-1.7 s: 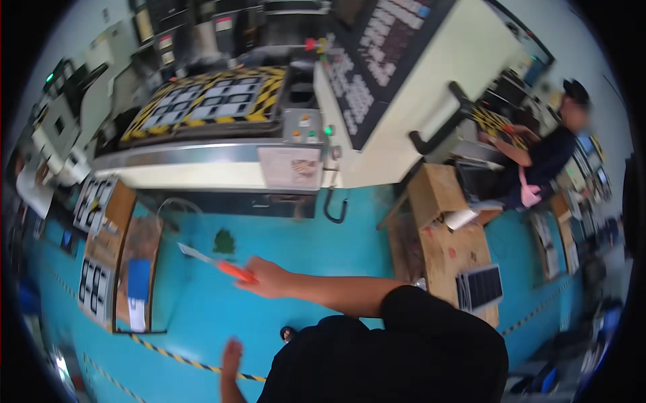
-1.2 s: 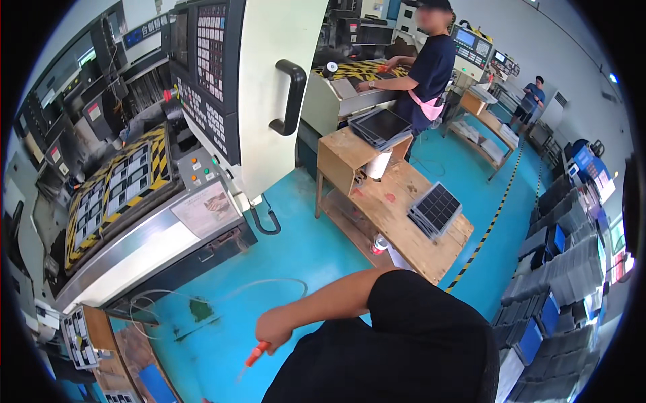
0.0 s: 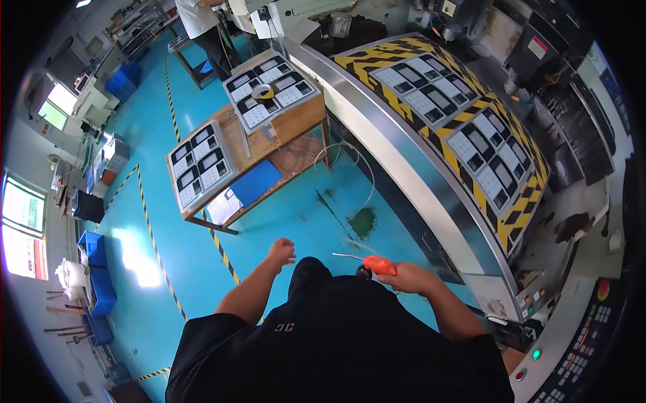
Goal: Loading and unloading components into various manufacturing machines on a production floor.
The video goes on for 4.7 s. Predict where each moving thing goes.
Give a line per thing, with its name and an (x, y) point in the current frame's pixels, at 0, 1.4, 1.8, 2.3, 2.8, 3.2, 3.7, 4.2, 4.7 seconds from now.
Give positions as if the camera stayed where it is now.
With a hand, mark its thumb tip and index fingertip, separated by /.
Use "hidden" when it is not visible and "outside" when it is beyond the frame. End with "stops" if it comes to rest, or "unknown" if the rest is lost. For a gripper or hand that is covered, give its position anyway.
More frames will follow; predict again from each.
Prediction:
orange air blow gun: (380, 266) (286, 128) (383, 216) (328, 236) (419, 90) (357, 33) (430, 80) (513, 211) (494, 205)
yellow-black tape roll: (263, 94) (254, 85) (269, 90) stops
left hand: (294, 249)/(296, 245) (254, 95)/(253, 90) (266, 100)/(266, 96) (318, 153)/(323, 151) (278, 182)/(280, 185) (248, 179)/(250, 187) (260, 177)/(261, 183) (282, 171)/(282, 175) (311, 169)/(309, 172)
right hand: (378, 280)/(387, 280) (280, 126)/(303, 131) (370, 212)/(374, 225) (317, 240)/(328, 255) (404, 100)/(426, 117) (356, 42)/(373, 43) (431, 93)/(445, 92) (505, 224)/(516, 228) (487, 208)/(495, 215)

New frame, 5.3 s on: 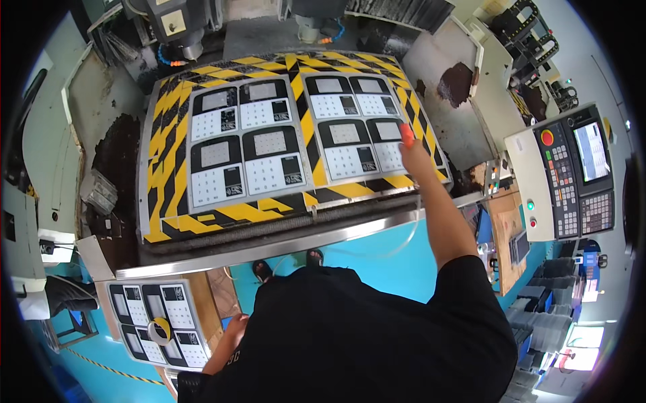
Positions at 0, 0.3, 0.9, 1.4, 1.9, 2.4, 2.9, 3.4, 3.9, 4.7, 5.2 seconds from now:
orange air blow gun: (407, 135) (339, 119) (442, 187) (421, 230) (254, 228) (306, 207) (300, 150) (217, 147) (397, 133) (486, 200) (486, 200)
left hand: (249, 318)/(252, 316) (246, 318)/(248, 316) (248, 305)/(248, 304) (253, 292)/(255, 292) (250, 322)/(254, 321) (254, 318)/(255, 316) unknown
right hand: (400, 143)/(409, 145) (338, 131)/(349, 126) (433, 198)/(444, 196) (418, 244)/(426, 225) (272, 237)/(278, 219) (318, 220)/(326, 202) (301, 161)/(306, 150) (228, 154)/(232, 144) (386, 142)/(392, 143) (489, 174)/(493, 177) (422, 155)/(422, 163)

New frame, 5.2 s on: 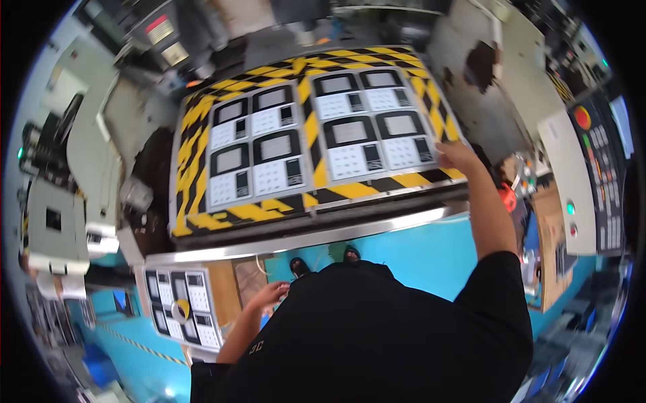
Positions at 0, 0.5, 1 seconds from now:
sheet of four printed keypad panels: (370, 119) (364, 114) (336, 91)
left hand: (287, 287)/(292, 285) (210, 198)/(210, 197) (202, 195)/(202, 205)
right hand: (436, 144)/(440, 154) (427, 132)/(431, 142) (419, 86)/(415, 84)

